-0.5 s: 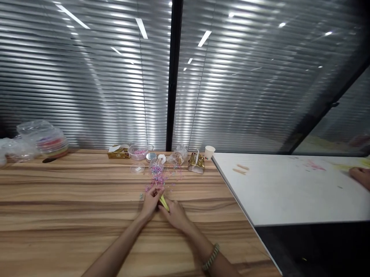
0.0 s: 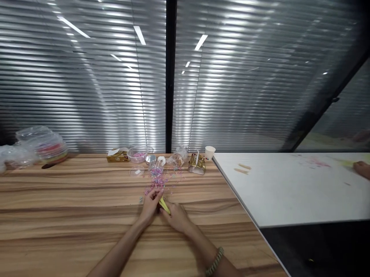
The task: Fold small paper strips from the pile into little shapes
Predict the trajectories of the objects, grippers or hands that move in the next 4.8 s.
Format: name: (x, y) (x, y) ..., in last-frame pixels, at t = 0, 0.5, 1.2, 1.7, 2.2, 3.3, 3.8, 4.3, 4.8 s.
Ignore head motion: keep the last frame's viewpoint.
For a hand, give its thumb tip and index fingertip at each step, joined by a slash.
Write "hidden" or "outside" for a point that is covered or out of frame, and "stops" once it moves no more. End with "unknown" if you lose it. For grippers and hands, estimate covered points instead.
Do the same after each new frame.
yellow folded paper strips: (164, 205) (166, 206) (164, 208) (166, 202) (167, 205) (170, 196) (168, 196) (165, 195) (170, 194)
left hand: (164, 191)/(164, 193) (165, 191)/(165, 195) (166, 194)/(168, 201) (167, 204)/(165, 196) (169, 210)/(174, 210) (174, 198)/(177, 199) (172, 197)/(176, 201) (170, 196)/(170, 206) (170, 195)/(171, 203)
right hand: (162, 210)/(160, 206) (163, 211)/(161, 208) (163, 213)/(162, 208) (165, 208)/(163, 206) (168, 212)/(166, 210) unknown

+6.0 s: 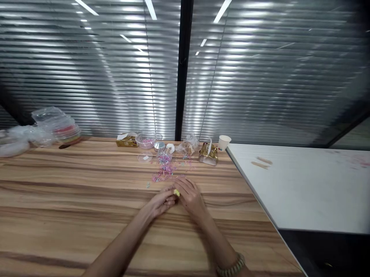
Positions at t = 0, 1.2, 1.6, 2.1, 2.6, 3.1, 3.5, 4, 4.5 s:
yellow folded paper strips: (177, 192) (185, 185) (190, 182) (185, 182) (179, 181) (177, 187) (178, 185) (189, 179) (181, 180)
thin pink strip: hidden hidden hidden hidden hidden hidden hidden (187, 188) (179, 190)
right hand: (179, 191)/(172, 185) (179, 185)/(180, 189) (185, 182)/(185, 186) (182, 183)/(180, 184) (181, 184)/(176, 183) (183, 188)/(176, 189) (184, 186)/(181, 187) (190, 180)/(190, 182) (185, 183)/(181, 181)

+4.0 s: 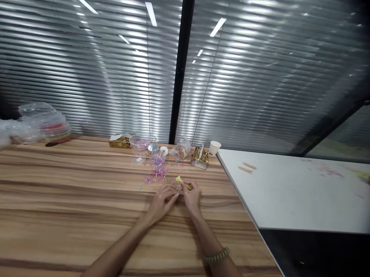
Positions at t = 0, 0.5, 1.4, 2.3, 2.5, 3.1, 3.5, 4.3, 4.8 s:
yellow folded paper strips: (180, 181) (173, 182) (171, 190) (172, 188) (172, 188) (167, 195) (165, 200) (167, 189) (106, 169)
thin pink strip: (179, 189) (170, 191) (168, 194) hidden hidden hidden hidden hidden hidden
left hand: (179, 197)/(181, 197) (172, 187)/(171, 192) (170, 185)/(170, 187) (165, 181)/(168, 181) (170, 187)/(170, 183) (167, 183)/(167, 190) (168, 185)/(168, 192) (161, 180)/(161, 187) (147, 175)/(152, 174)
right hand: (182, 182)/(182, 185) (177, 185)/(173, 183) (174, 191)/(171, 192) (172, 188)/(170, 190) (172, 188)/(170, 189) (175, 185)/(171, 187) (175, 184)/(172, 191) (174, 186)/(171, 193) (173, 187)/(171, 195)

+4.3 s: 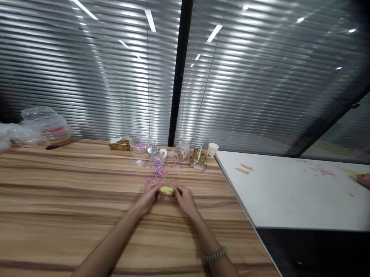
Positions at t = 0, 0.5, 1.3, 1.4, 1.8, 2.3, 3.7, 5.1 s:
yellow folded paper strips: (166, 190) (108, 171) (108, 171) (108, 171) (108, 171) (108, 171) hidden hidden
left hand: (161, 182)/(161, 188) (147, 177)/(152, 176) (155, 179)/(153, 177) (158, 180)/(156, 180) (159, 182)/(158, 182) (162, 186)/(162, 185) (164, 191)/(164, 194) (164, 188)/(166, 189)
right hand: (173, 187)/(170, 194) (173, 188)/(171, 196) (172, 189)/(170, 195) (172, 189)/(170, 195) (171, 190)/(169, 194) (171, 191)/(168, 194) (207, 182)/(203, 182) unknown

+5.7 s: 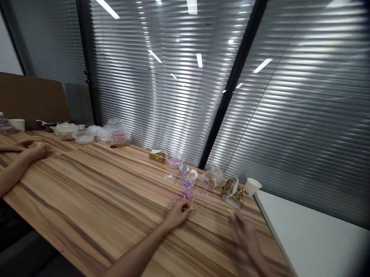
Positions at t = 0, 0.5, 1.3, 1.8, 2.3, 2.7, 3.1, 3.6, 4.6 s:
beige folded paper strips: (234, 218) (207, 208) (210, 208) (211, 208) (215, 209) (211, 210) (204, 211) (203, 214) (208, 220)
thin pink strip: hidden (192, 204) (196, 211) (198, 213) (199, 216) (195, 211) (194, 207) (194, 206) hidden
left hand: (193, 208)/(192, 210) (193, 205)/(193, 209) (198, 212)/(198, 214) (199, 214)/(198, 218) (196, 221)/(200, 226) (197, 212)/(199, 212) (195, 210)/(197, 206) (195, 208)/(196, 205) (199, 220)/(200, 221)
right hand: (231, 216)/(228, 213) (201, 209)/(195, 206) (196, 210)/(196, 211) (199, 209)/(200, 211) (203, 208)/(203, 211) (196, 211)/(197, 209) (197, 214)/(191, 216) (196, 215)/(190, 215) (190, 230)/(190, 227)

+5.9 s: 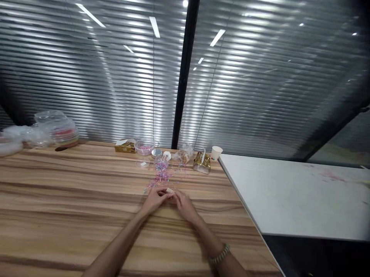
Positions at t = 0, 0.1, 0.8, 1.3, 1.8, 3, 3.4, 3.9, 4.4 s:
beige folded paper strips: (171, 192) (172, 190) (176, 185) (176, 185) (171, 191) (170, 196) (171, 196) (170, 193) (169, 194)
left hand: (172, 194)/(173, 195) (172, 193)/(174, 194) (174, 192)/(178, 192) (173, 190)/(174, 194) (171, 188)/(171, 193) (170, 190)/(169, 197) (171, 189)/(171, 194) (169, 187)/(171, 191) (166, 183)/(166, 186)
right hand: (173, 195)/(167, 195) (174, 193)/(168, 194) (178, 187)/(175, 192) (179, 189)/(176, 191) (177, 194)/(174, 197) (172, 199)/(172, 200) (174, 198)/(170, 195) stops

